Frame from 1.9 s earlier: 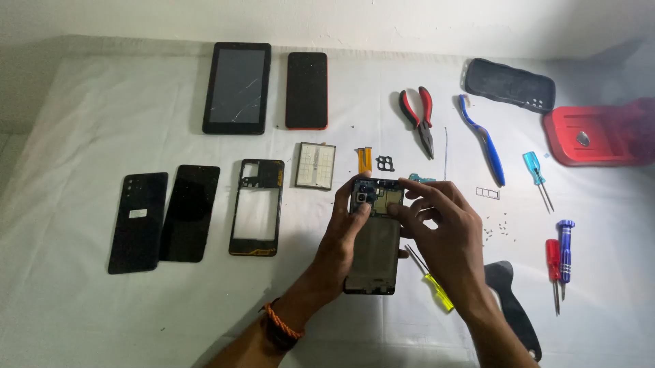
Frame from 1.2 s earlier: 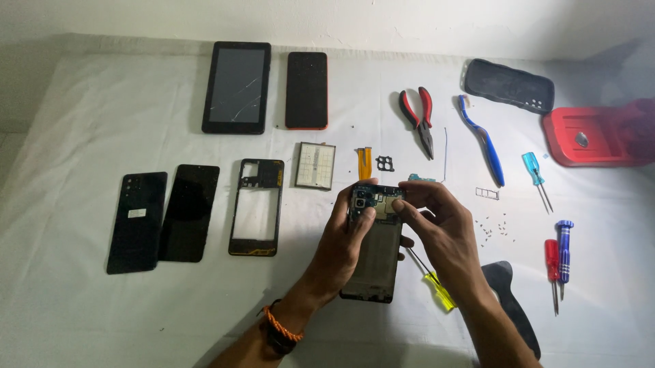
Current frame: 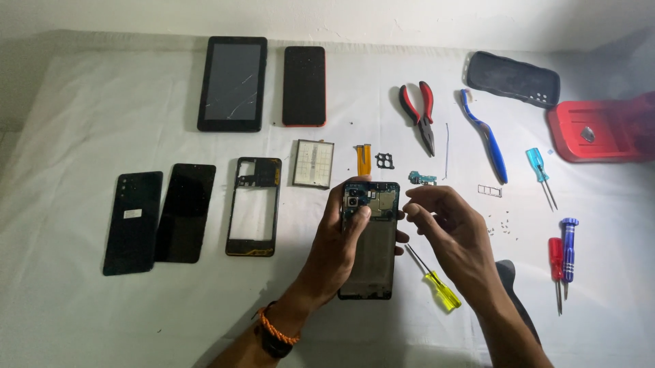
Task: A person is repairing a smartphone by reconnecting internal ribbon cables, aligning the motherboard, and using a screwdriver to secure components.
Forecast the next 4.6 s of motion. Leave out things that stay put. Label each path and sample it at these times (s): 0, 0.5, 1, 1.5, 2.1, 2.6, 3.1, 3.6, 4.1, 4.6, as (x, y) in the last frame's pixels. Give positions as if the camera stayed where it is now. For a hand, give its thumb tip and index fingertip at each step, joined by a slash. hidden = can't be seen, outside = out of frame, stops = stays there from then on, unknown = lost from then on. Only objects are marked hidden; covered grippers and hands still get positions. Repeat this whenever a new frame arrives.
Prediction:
open phone chassis with motherboard: (369, 239) (373, 244) (374, 244) (373, 244) (362, 234) (355, 230) (352, 228) (351, 228) stops
left hand: (379, 212)/(378, 175) (375, 212)/(377, 176) (375, 216)/(379, 180) (374, 214)/(375, 177) (364, 209)/(367, 177) (356, 201)/(356, 175) (353, 198)/(351, 175) (353, 199)/(345, 166) (347, 198)/(340, 166) (344, 196)/(337, 164)
right hand: (409, 210)/(409, 191) (404, 211)/(401, 200) (407, 209)/(404, 201) (407, 211)/(403, 201) (469, 186)/(464, 182) (482, 190)/(474, 186) (475, 189)/(472, 185) (449, 148)/(459, 147) (446, 144)/(448, 144) (442, 128)/(443, 125)

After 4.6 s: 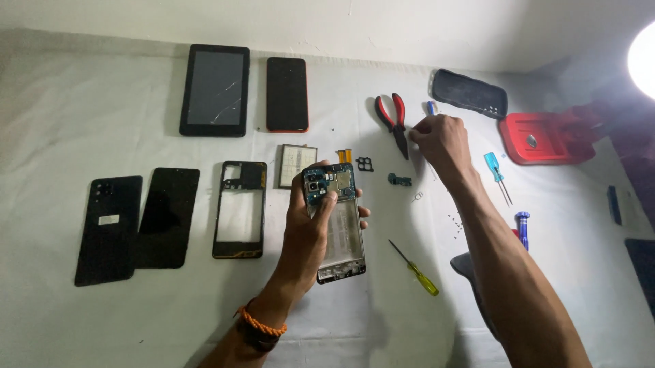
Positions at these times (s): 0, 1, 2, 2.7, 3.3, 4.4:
open phone chassis with motherboard: (336, 222) (352, 229) (365, 227) (367, 226) (369, 228) (376, 229)
left hand: (334, 192)/(325, 163) (355, 204)/(355, 186) (364, 216)/(364, 194) (370, 226)/(368, 201) (371, 233)/(369, 205) (377, 235)/(380, 210)
right hand: (413, 134)/(414, 132) (398, 228)/(397, 220) (393, 232)/(396, 235) (392, 232)/(401, 235) (392, 235)/(397, 232) (395, 244)/(401, 239)

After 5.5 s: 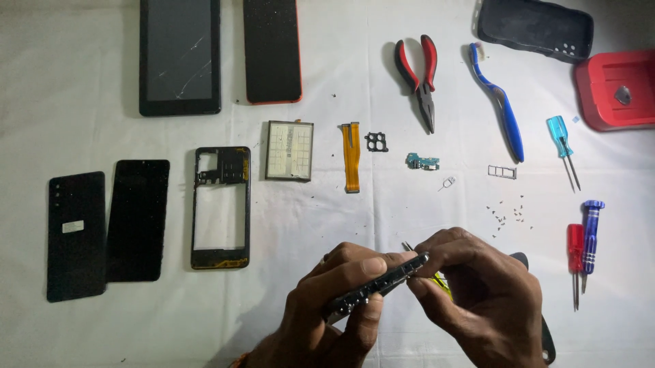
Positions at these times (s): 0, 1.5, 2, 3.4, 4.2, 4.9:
open phone chassis with motherboard: (375, 288) (374, 288) (373, 291) (373, 300) (381, 302) (383, 298)
left hand: (374, 296)/(376, 268) (374, 297)/(371, 268) (373, 301)/(365, 271) (372, 311)/(371, 278) (379, 309)/(377, 282) (377, 297)/(383, 281)
right hand: (410, 284)/(418, 275) (408, 281)/(416, 271) (408, 282)/(417, 275) (417, 292)/(430, 287) (416, 289)/(427, 283) (412, 281)/(423, 278)

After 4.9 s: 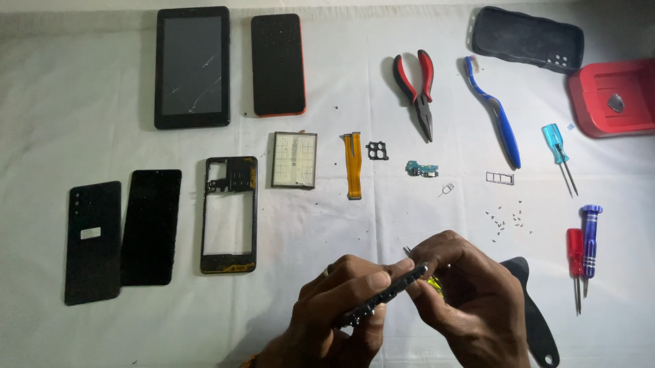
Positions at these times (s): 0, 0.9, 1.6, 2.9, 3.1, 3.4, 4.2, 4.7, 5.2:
open phone chassis with motherboard: (379, 298) (354, 284) (346, 277) (332, 269) (323, 264) (313, 254) (298, 245) (300, 246) (305, 233)
thin antenna cable: hidden (392, 264) (413, 296) (372, 258) (367, 256) (357, 252) (342, 242) (341, 242) (341, 236)
left hand: (374, 298)/(377, 281) (351, 278)/(336, 240) (342, 261)/(329, 221) (328, 239)/(313, 205) (315, 230)/(302, 195) (295, 218)/(293, 189) (272, 206)/(269, 180) (275, 203)/(278, 183) (287, 196)/(286, 170)
right hand: (408, 284)/(419, 281) (397, 277)/(403, 270) (386, 269)/(389, 254) (382, 268)/(374, 259) (377, 273)/(372, 266) (378, 286)/(371, 287) (378, 297)/(371, 291) (390, 271)/(389, 274) (517, 175)/(516, 182)

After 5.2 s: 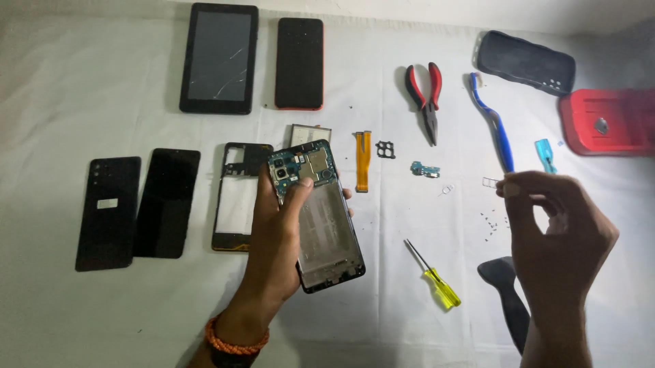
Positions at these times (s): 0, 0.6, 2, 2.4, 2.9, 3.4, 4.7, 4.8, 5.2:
open phone chassis with motherboard: (318, 217) (345, 238) (340, 232) (338, 233) (338, 231) (338, 230) (350, 214) (353, 215) (365, 226)
small blue-green charging port board: (426, 170) (426, 170) (425, 325) (430, 352) (434, 362) (433, 334) (405, 238) (403, 237) (393, 240)
left hand: (306, 180)/(304, 159) (345, 202)/(335, 178) (336, 203)/(327, 183) (335, 201)/(327, 182) (331, 201)/(309, 163) (332, 198)/(316, 164) (347, 210)/(317, 148) (350, 210)/(318, 138) (390, 232)/(389, 226)
right hand: (512, 178)/(512, 184) (446, 186)/(446, 170) (430, 319)/(449, 336) (440, 337)/(453, 362) (460, 331)/(470, 355) (442, 340)/(455, 345) (412, 240)/(400, 214) (410, 244)/(398, 214) (398, 247)/(414, 219)

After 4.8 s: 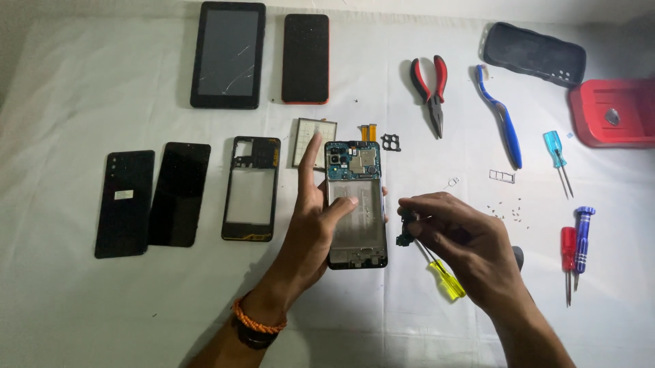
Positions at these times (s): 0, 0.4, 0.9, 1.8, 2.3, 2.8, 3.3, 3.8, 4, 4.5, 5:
open phone chassis with motherboard: (356, 204) (369, 215) (365, 214) (367, 216) (362, 211) (362, 211) (340, 189) (349, 183) (351, 183) (355, 179) (350, 175)
small blue-green charging port board: (406, 226) (396, 229) (391, 212) (398, 209) (402, 209) (402, 212) (372, 238) (367, 237) (370, 238) (376, 233) (375, 229)
left hand: (353, 198)/(323, 129) (392, 220)/(392, 216) (381, 203)/(379, 209) (379, 209)/(382, 219) (379, 211)/(379, 219) (380, 217)/(382, 217) (339, 188)/(301, 146) (350, 205)/(314, 135) (351, 214)/(326, 147) (370, 233)/(347, 145) (374, 221)/(343, 138)
right hand: (413, 233)/(401, 204) (401, 236)/(417, 208) (391, 223)/(404, 207) (399, 215)/(404, 215) (425, 207)/(419, 202) (419, 212)/(409, 211) (390, 229)/(403, 248) (385, 232)/(397, 249) (387, 228)/(399, 246) (392, 227)/(406, 245) (392, 237)/(401, 223)

